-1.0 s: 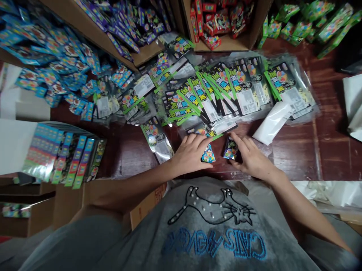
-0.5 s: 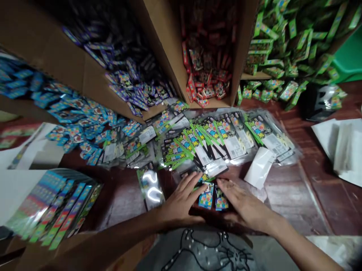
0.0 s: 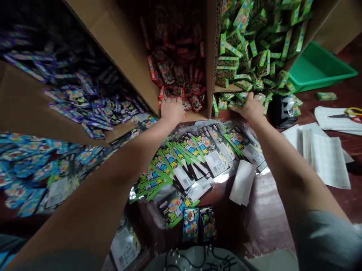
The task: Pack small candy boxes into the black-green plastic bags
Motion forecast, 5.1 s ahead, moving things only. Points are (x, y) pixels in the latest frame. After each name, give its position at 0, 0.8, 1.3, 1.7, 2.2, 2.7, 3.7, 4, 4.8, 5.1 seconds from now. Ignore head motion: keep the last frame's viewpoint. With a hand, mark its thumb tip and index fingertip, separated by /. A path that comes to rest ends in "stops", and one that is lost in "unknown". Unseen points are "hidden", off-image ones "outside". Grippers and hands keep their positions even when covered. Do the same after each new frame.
blue candy box: (191, 224) (191, 224) (191, 224) (191, 224) (194, 230) (191, 252) hidden hidden hidden hidden
purple candy box: (208, 224) (208, 224) (208, 224) (208, 224) (208, 228) (206, 245) (199, 246) (200, 243) hidden hidden
red candy box: hidden (234, 241) (229, 226) (229, 226) hidden hidden hidden (214, 251) (218, 248) (208, 252)
green candy box: hidden (272, 262) (254, 242) (262, 226) (233, 258) (233, 258) (233, 258) (233, 258) (229, 261) (229, 260)
black-green plastic bag: (124, 242) (124, 242) (124, 242) (123, 264) (142, 269) outside outside outside (166, 265) (168, 269)
left hand: (184, 111)/(179, 101) (230, 227)/(233, 227) (160, 269)/(173, 223) (148, 270)/(152, 229) outside/(167, 230) (179, 269)/(173, 234) outside/(182, 233) (187, 270)/(185, 233) (195, 267)/(191, 229) (200, 269)/(196, 232)
right hand: (235, 108)/(249, 95) (260, 233)/(251, 219) (245, 253)/(243, 208) (260, 206)/(271, 203) (200, 252)/(195, 214) (197, 270)/(186, 245) (206, 270)/(191, 236) (203, 265)/(188, 233) (224, 265)/(213, 225) outside/(195, 238)

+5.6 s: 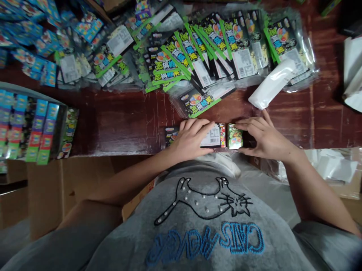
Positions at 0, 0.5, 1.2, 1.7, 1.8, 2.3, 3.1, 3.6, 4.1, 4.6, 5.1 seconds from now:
green candy box: (235, 136) (242, 120) (237, 101) hidden hidden hidden hidden hidden hidden hidden hidden
black-green plastic bag: (192, 136) (196, 129) (219, 131) (211, 135) (211, 133) (223, 129) (233, 131) (217, 123) (217, 123) (217, 123) (214, 138)
white sticker sheet: (273, 84) (273, 84) (273, 84) (273, 84) (273, 84) (273, 84) (266, 86) (285, 78) (279, 71) (271, 106) (271, 106)
left hand: (212, 149)/(214, 123) (216, 141)/(219, 114) (219, 117)/(220, 92) (208, 113)/(209, 110) (209, 108)/(209, 107) (230, 103)/(226, 105) (246, 108)/(242, 108) (287, 61)/(295, 48) (279, 52)/(265, 58) (237, 93)/(234, 76) (215, 113)/(218, 111)
right hand: (239, 149)/(234, 125) (241, 134)/(233, 110) (230, 115)/(229, 98) (226, 121)/(227, 115) (228, 119)/(228, 112) (241, 105)/(241, 109) (289, 74)/(289, 78) (324, 37)/(313, 53) unknown

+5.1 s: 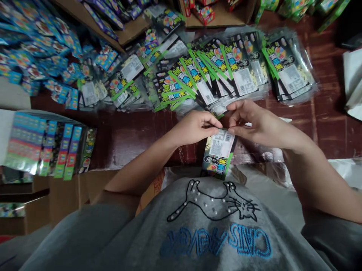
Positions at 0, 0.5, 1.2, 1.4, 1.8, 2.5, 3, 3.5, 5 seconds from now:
blue candy box: hidden hidden (234, 103) (224, 111) (207, 122) (204, 139) (218, 141) (222, 125) (205, 128)
black-green plastic bag: (218, 153) (217, 158) (217, 136) (216, 147) (199, 149) (188, 148) (183, 143) (200, 150) (211, 152)
left hand: (219, 131)/(222, 129) (222, 140)/(217, 133) (199, 162)/(195, 146) (202, 167)/(199, 137) (192, 147)/(184, 123) (178, 146)/(166, 124) (173, 139)/(158, 120) (192, 148)/(184, 124) (205, 151)/(198, 119)
right hand: (229, 131)/(227, 111) (227, 137)/(227, 104) (232, 129)/(268, 101) (221, 140)/(260, 101) (230, 117)/(240, 84) (213, 138)/(206, 114) (215, 126)/(217, 94) (240, 117)/(262, 75) (215, 130)/(226, 83)

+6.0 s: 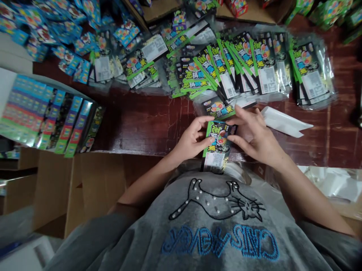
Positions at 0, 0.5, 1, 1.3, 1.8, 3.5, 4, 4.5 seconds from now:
black-green plastic bag: (218, 146) (217, 150) (219, 155) (219, 155) (219, 155) (65, 115) hidden hidden
black-green plastic bag: hidden hidden hidden hidden hidden hidden (212, 75) (218, 81)
left hand: (215, 141)/(212, 120) (211, 129)/(212, 127) (217, 137)/(217, 135) (219, 132)/(216, 131) (222, 138)/(222, 135) (69, 109)/(38, 93) (130, 92)/(115, 74) (228, 88)/(227, 83)
right hand: (229, 140)/(234, 104) (232, 142)/(241, 119) (236, 146)/(254, 110) (230, 136)/(251, 96) (233, 143)/(240, 140) (211, 103)/(219, 77) (220, 92)/(217, 86) (252, 71)/(256, 73)

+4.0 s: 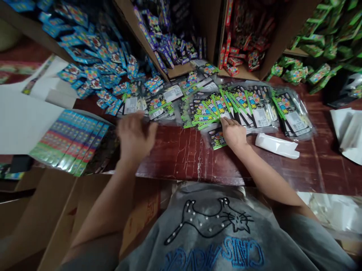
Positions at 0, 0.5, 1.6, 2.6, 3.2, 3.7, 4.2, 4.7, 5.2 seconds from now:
black-green plastic bag: (218, 113) (224, 120) (203, 163) (178, 147) stops
blue candy box: (154, 84) (154, 84) (154, 84) (154, 84) (149, 83) (218, 154) (219, 162) (214, 164) (214, 164)
purple candy box: hidden hidden hidden hidden hidden (237, 154) (231, 164) stops
green candy box: hidden hidden hidden hidden hidden hidden hidden (268, 71) (290, 174)
left hand: (157, 126)/(148, 113) (231, 124)/(229, 120) (213, 168)/(207, 164) (151, 113)/(140, 102) (152, 88)/(148, 75) (216, 156)/(218, 145) (226, 177)/(229, 148) (253, 68)/(256, 60) (262, 141)/(263, 139)
right hand: (224, 125)/(220, 120) (248, 111)/(251, 111) (216, 161)/(217, 162) (190, 95)/(192, 89) (190, 77)/(191, 83) (245, 165)/(235, 160) (235, 172)/(234, 145) (263, 79)/(271, 65) (278, 132)/(286, 124)

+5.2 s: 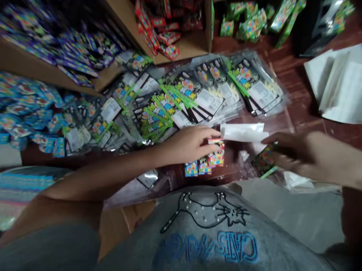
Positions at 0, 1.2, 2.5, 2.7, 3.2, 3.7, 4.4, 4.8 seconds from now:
black-green plastic bag: (139, 185) (160, 181) (169, 179) (169, 179) (169, 181) (171, 179) (169, 182) (173, 177)
blue candy box: (191, 169) (194, 161) hidden hidden hidden hidden hidden hidden
purple candy box: (204, 166) (202, 165) (196, 171) stops
red candy box: (215, 153) hidden hidden (209, 156) (210, 170) (211, 170) (209, 169) (207, 176)
green candy box: (265, 160) (208, 168) (206, 167) (211, 168) (199, 140) (232, 168) (221, 177) (219, 178)
left hand: (217, 143)/(220, 137) (185, 188)/(174, 159) (192, 185)/(185, 158) (193, 184)/(186, 157) (197, 176)/(188, 151) (214, 178)/(216, 153) (201, 190)/(197, 154) (186, 185)/(185, 162)
right hand: (244, 117)/(253, 101) (201, 186)/(191, 152) (204, 187)/(200, 150) (213, 175)/(211, 148) (196, 154)/(195, 125) (233, 181)/(239, 162) (225, 195)/(222, 154) (211, 188)/(200, 169)

